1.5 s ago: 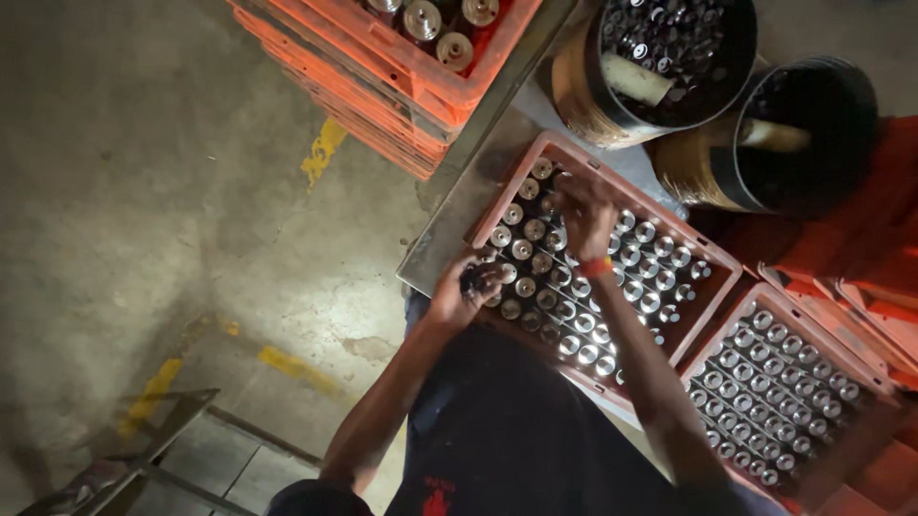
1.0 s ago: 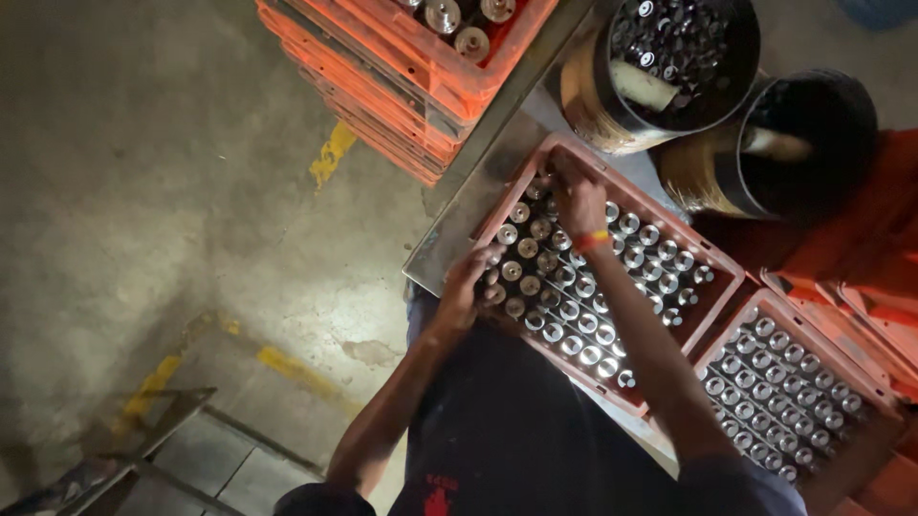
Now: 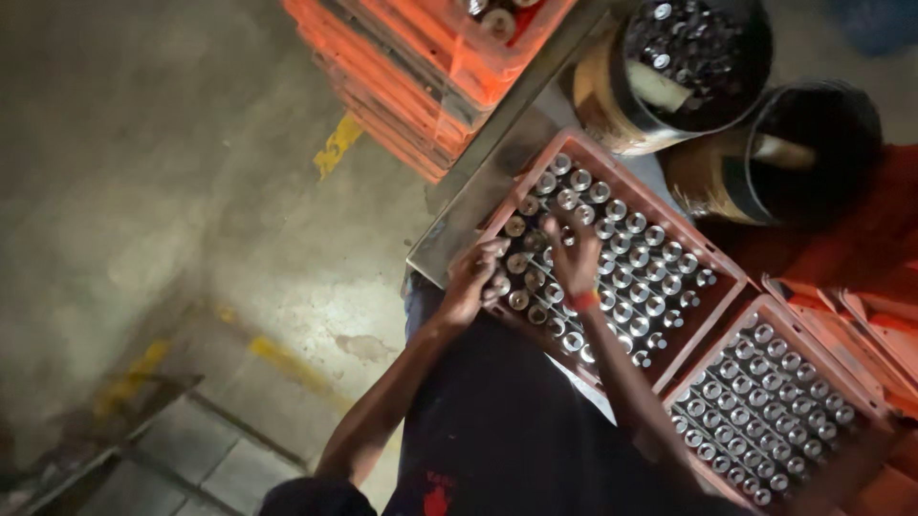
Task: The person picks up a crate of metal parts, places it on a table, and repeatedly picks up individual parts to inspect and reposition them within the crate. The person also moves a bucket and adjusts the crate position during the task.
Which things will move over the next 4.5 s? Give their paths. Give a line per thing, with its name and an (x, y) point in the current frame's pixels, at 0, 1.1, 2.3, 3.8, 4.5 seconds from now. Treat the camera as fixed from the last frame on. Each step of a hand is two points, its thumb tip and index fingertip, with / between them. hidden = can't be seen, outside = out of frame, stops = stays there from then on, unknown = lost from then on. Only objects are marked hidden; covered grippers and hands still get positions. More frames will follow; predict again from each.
handful of small black caps: (488, 272) (497, 295) (485, 281) (475, 302) (459, 254)
left hand: (491, 259)/(504, 251) (505, 277)/(513, 272) (498, 273)/(502, 266) (486, 284)/(486, 285) (468, 231)/(474, 233)
right hand: (541, 221)/(538, 212) (521, 282)/(516, 266) (565, 242)/(564, 231) (717, 228)/(712, 220) (740, 155)/(746, 149)

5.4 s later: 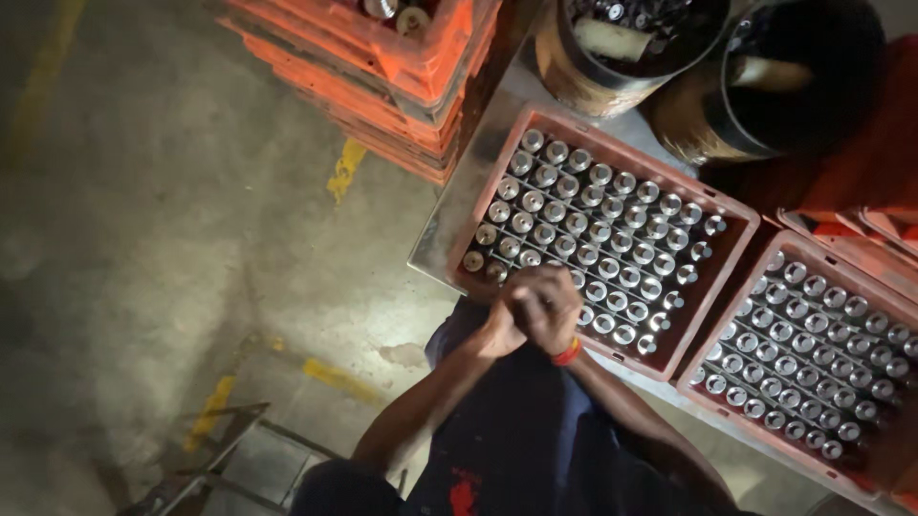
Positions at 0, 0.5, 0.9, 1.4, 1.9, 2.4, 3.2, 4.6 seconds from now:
handful of small black caps: (525, 301) (481, 283) (502, 286) (489, 289) (505, 302) (466, 286) (455, 285) (487, 287)
left hand: (526, 270)/(544, 271) (473, 259)/(486, 263) (511, 263)/(513, 272) (486, 266)/(500, 272) (507, 274)/(518, 265) (453, 259)/(469, 265) (440, 263)/(452, 263) (476, 266)/(492, 262)
right hand: (528, 279)/(532, 268) (537, 277)/(529, 262) (532, 279)/(539, 256) (525, 284)/(529, 276) (520, 288)/(513, 273) (497, 270)/(496, 268) (481, 262)/(476, 259) (530, 260)/(521, 244)

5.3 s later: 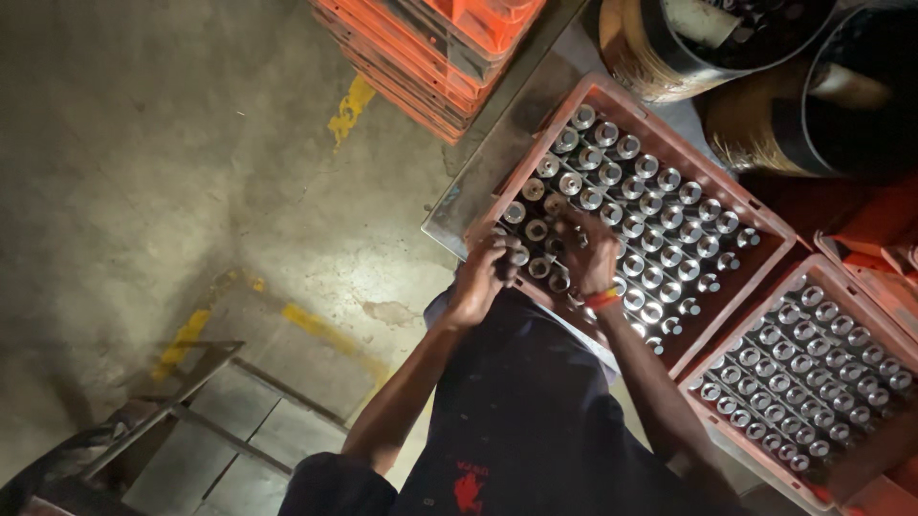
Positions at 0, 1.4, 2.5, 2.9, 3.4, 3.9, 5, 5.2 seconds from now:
handful of small black caps: (506, 264) (488, 187) hidden hidden (436, 216) (426, 216) (551, 271) (532, 258)
left hand: (504, 245)/(516, 241) (509, 176)/(494, 163) (549, 128)/(527, 133) (548, 130)/(526, 134) (450, 205)/(439, 195) (437, 204)/(430, 197) (555, 228)/(581, 233) (525, 224)/(542, 232)
right hand: (556, 224)/(555, 212) (569, 195)/(578, 168) (715, 283)/(752, 268) (729, 253)/(775, 240) (775, 103)/(778, 77) (856, 66)/(824, 48) (559, 251)/(562, 243) (568, 216)/(573, 201)

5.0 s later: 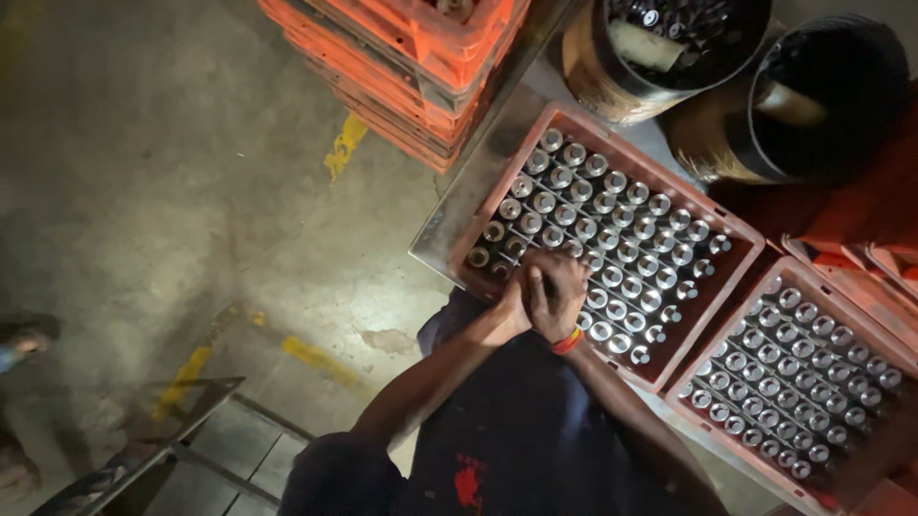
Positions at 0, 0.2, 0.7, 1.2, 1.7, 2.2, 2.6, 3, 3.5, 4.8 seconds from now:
cream cylindrical tapping tool: (792, 106) (792, 106) (792, 106) (792, 106) (792, 106) (792, 106) (792, 106) (792, 106) (767, 94) (658, 370)
handful of small black caps: (534, 287) (517, 276) (473, 267) (503, 273) (478, 275) (517, 276) (636, 291) (822, 159) hidden hidden
left hand: (536, 245)/(562, 249) (509, 243)/(525, 250) (464, 246)/(478, 243) (499, 249)/(511, 247) (469, 253)/(486, 255) (509, 260)/(522, 261) (568, 335)/(572, 317) (509, 335)/(508, 314) (486, 447)/(482, 415) (520, 172)/(496, 165)
right hand: (538, 266)/(541, 258) (546, 233)/(550, 218) (506, 209)/(506, 203) (534, 241)/(535, 231) (524, 186)/(520, 177) (569, 248)/(548, 242) (665, 269)/(660, 265) (873, 120)/(835, 113) (769, 78)/(818, 31) (657, 375)/(704, 366)

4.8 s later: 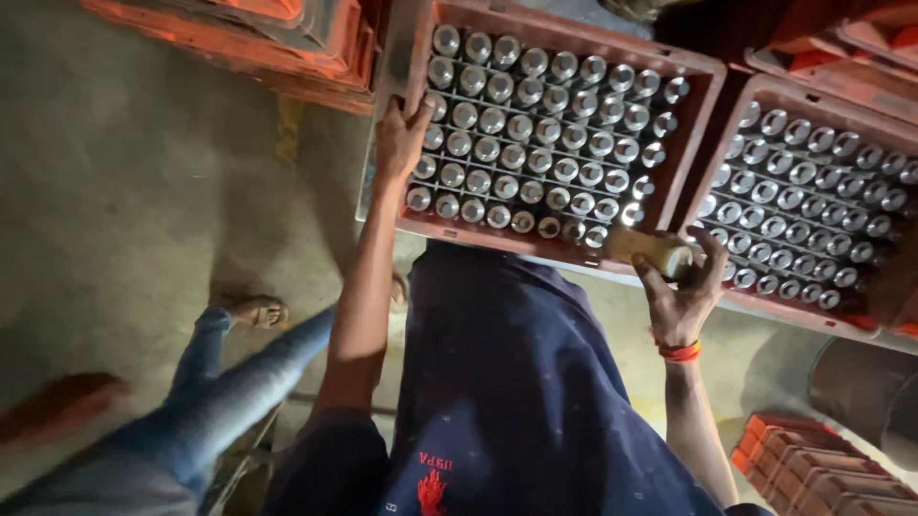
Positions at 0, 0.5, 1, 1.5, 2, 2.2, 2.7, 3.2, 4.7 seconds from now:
cream cylindrical tapping tool: (645, 251) (616, 237) (617, 248) (653, 245) (681, 209) (678, 188) (676, 171) (676, 148) (654, 40)
left hand: (437, 91)/(414, 93) (431, 83)/(407, 87) (433, 82)/(399, 69) (414, 90)/(368, 68) (421, 83)/(364, 68) (421, 83)/(372, 73) (423, 82)/(374, 72) (426, 80)/(371, 71) (429, 91)/(385, 88)
right hand: (644, 257)/(691, 231) (598, 248)/(620, 217) (614, 255)/(626, 233) (637, 253)/(661, 233) (650, 226)/(680, 193) (656, 201)/(693, 176) (664, 170)/(704, 139) (675, 140)/(726, 95) (628, 64)/(664, 5)

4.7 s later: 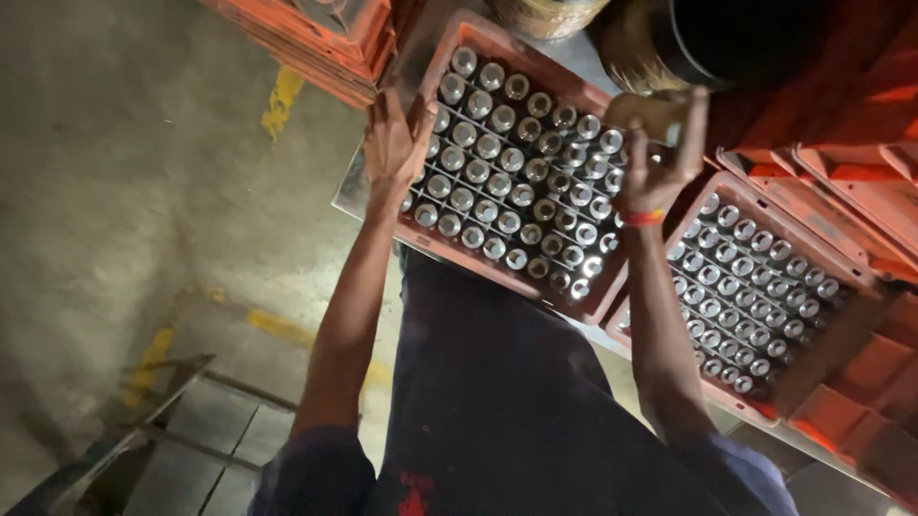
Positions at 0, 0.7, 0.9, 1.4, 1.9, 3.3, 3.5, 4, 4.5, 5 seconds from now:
cream cylindrical tapping tool: (645, 116) (633, 174) (577, 189) (562, 220) (577, 238) (526, 228) (525, 209) (544, 198) (572, 174) (575, 157)
left hand: (435, 103)/(394, 88) (444, 102)/(405, 75) (439, 100)/(400, 68) (436, 95)/(394, 64) (434, 93)/(394, 72) (409, 156)/(377, 138) (409, 159)/(378, 139) (412, 169)/(388, 142) (407, 160)/(378, 140) (402, 157)/(376, 140)
right hand: (619, 131)/(661, 89) (629, 173)/(676, 147) (590, 193)/(611, 162) (570, 219)/(592, 199) (561, 250)/(593, 222) (528, 234)/(548, 209) (514, 219)/(536, 192) (515, 211)/(523, 192) (553, 182)/(589, 156) (566, 157)/(597, 132)

